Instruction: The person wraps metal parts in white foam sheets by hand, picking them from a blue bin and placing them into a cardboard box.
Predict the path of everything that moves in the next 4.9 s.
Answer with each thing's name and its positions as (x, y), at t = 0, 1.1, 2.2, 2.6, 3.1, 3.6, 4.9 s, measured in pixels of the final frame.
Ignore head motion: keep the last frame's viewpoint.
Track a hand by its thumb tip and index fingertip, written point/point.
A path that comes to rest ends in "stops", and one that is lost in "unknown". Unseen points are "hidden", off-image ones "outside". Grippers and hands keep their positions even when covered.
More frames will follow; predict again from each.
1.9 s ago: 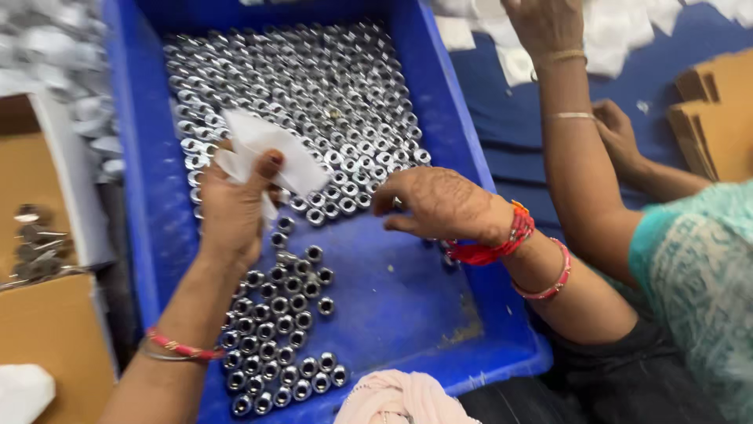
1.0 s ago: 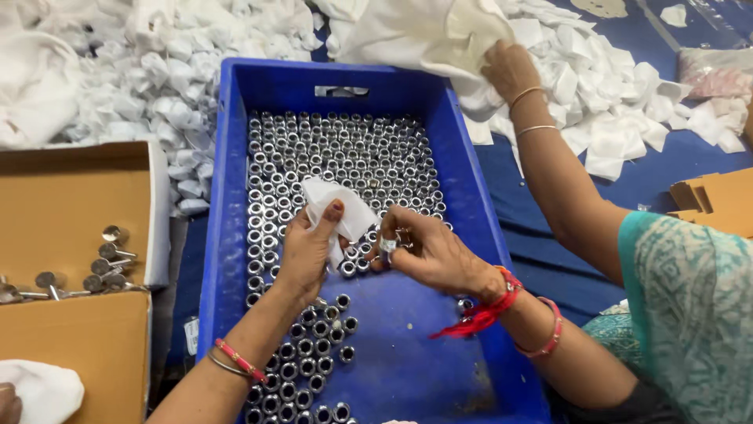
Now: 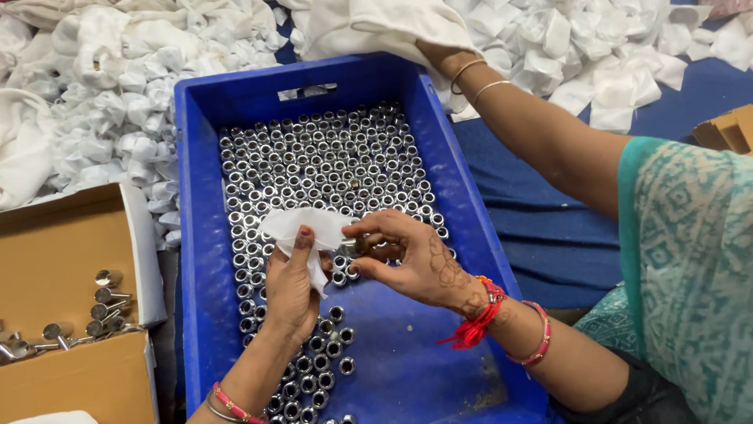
white foam sheet: (306, 232) (359, 284) (355, 257) (342, 252) (370, 244) (382, 267) (301, 236)
left hand: (303, 229)/(315, 226) (396, 295)/(385, 262) (343, 246)/(347, 240) (342, 253)/(336, 231) (376, 264)/(363, 233) (384, 282)/(374, 252) (301, 221)/(318, 215)
right hand: (358, 266)/(347, 234) (364, 278)/(359, 251) (358, 265)/(345, 248) (362, 271)/(348, 252) (393, 239)/(390, 225) (399, 257)/(410, 249) (316, 269)/(302, 223)

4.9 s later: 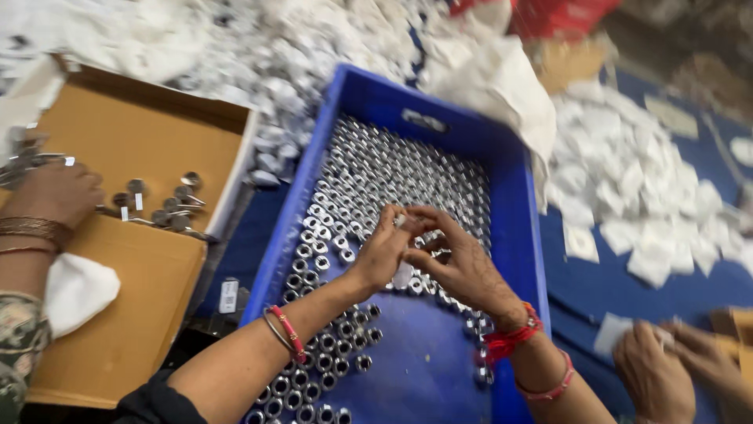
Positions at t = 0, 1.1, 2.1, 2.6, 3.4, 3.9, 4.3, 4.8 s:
white foam sheet: hidden (433, 248) (411, 195) (420, 202) (430, 197) (417, 201) (422, 210) (423, 208)
chrome metal nut: hidden hidden hidden hidden hidden (460, 311) (458, 235) hidden
left hand: (409, 212)/(414, 216) (414, 244)/(415, 242) (414, 196)/(411, 190) (431, 199)/(421, 197) (433, 197)/(431, 201) (420, 198)/(421, 201) (423, 209)/(425, 211) (435, 231)/(433, 211)
right hand: (409, 256)/(412, 213) (464, 238)/(457, 240) (495, 251)/(493, 251) (564, 282)/(565, 274) (481, 306)/(480, 306) (477, 311)/(463, 305) (461, 236)/(456, 228) (438, 256)/(437, 225)

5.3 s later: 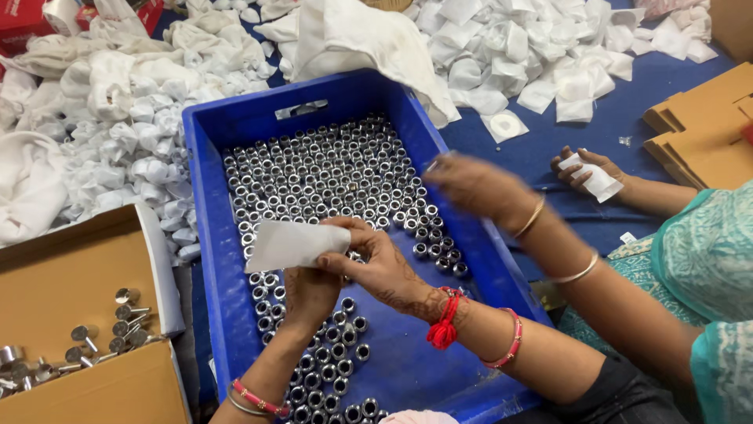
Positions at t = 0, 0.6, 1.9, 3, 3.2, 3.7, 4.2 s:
white foam sheet: (296, 245) (328, 236) (318, 250) (295, 263) (302, 262) hidden hidden
left hand: (339, 243)/(344, 234) (343, 257)/(346, 240) (297, 244)/(308, 237) (285, 248)/(292, 247) (294, 247)/(304, 245) (337, 292)/(315, 291) (298, 257)/(298, 220)
right hand: (325, 262)/(317, 252) (351, 253)/(320, 227) (331, 257)/(330, 232) (326, 288)/(304, 262) (327, 292)/(309, 260) (332, 252)/(321, 238) (316, 255)/(309, 224)

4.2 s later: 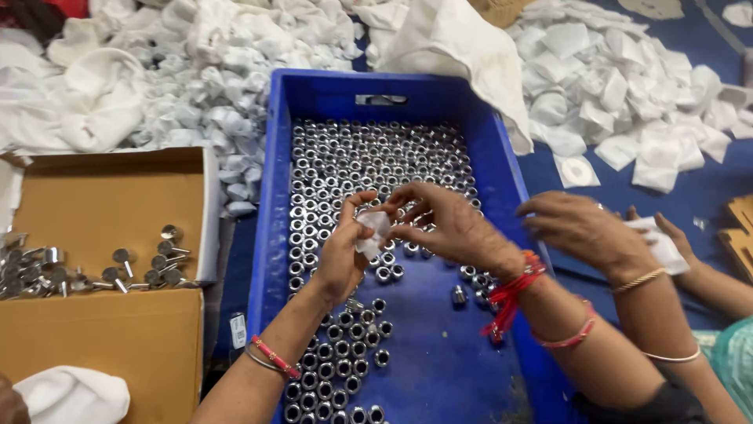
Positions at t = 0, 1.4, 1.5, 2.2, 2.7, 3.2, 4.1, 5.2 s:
white foam sheet: (373, 232) (403, 233) (408, 244) (391, 204) (344, 197) (342, 204) (368, 229) (408, 251)
chrome metal nut: hidden hidden hidden hidden hidden (429, 241) (408, 247) hidden
left hand: (366, 232)/(371, 197) (403, 241)/(398, 231) (409, 245)/(394, 245) (354, 199)/(381, 193) (331, 187)/(335, 178) (327, 190)/(337, 181) (347, 221)/(351, 204) (391, 232)/(390, 222)
right hand: (391, 233)/(390, 202) (430, 239)/(431, 198) (430, 255)/(417, 233) (429, 233)/(421, 215) (439, 241)/(437, 240) (419, 243)/(419, 227) (404, 250)/(412, 238) (419, 266)/(409, 231)

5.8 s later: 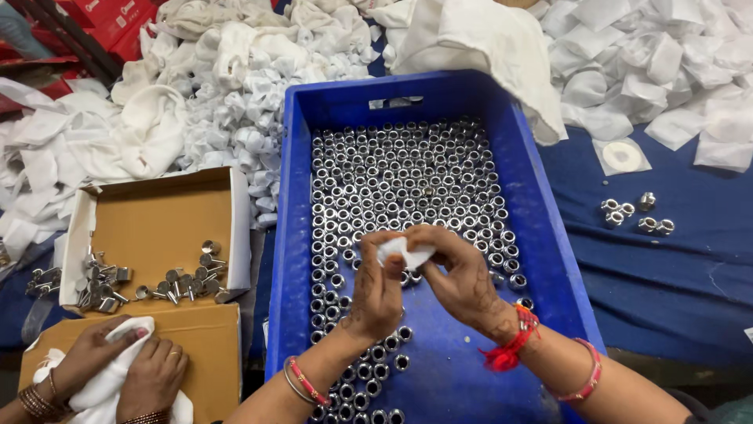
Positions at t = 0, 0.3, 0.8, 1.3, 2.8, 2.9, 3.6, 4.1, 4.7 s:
left hand: (396, 256)/(395, 235) (393, 255)/(398, 240) (395, 258)/(398, 247) (421, 279)/(385, 228) (381, 305)/(377, 290) (391, 311)/(388, 293) (431, 385)/(423, 377) (421, 351)/(411, 350) (421, 346)/(411, 348)
right hand: (410, 262)/(406, 241) (407, 275)/(394, 253) (415, 271)/(411, 258) (411, 268)/(389, 237) (438, 270)/(427, 253) (435, 276)/(424, 260) (467, 123)/(471, 114) (387, 172)/(390, 164) (355, 169)/(357, 161)

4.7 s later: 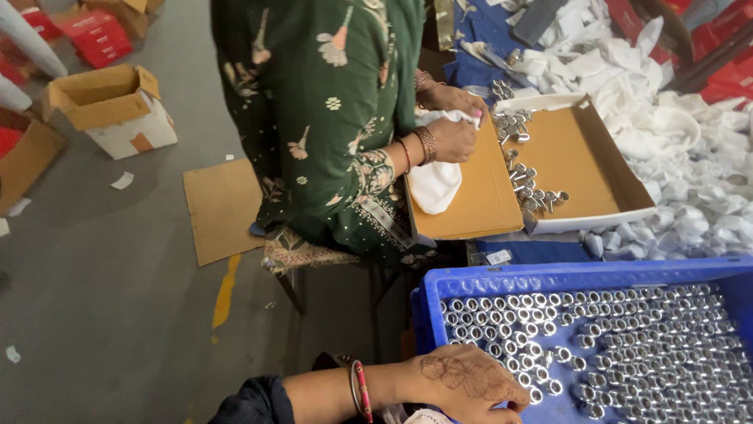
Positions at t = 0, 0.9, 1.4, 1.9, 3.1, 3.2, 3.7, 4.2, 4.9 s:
left hand: outside/(505, 412) (419, 189)/(425, 184) (408, 153)/(417, 153) (456, 144)/(454, 142) (372, 400)/(381, 383) (373, 398)/(383, 381) (373, 394)/(379, 380) (380, 394)/(386, 379) (562, 418)/(597, 363)
right hand: (653, 342)/(663, 345) outside outside outside outside outside outside outside outside

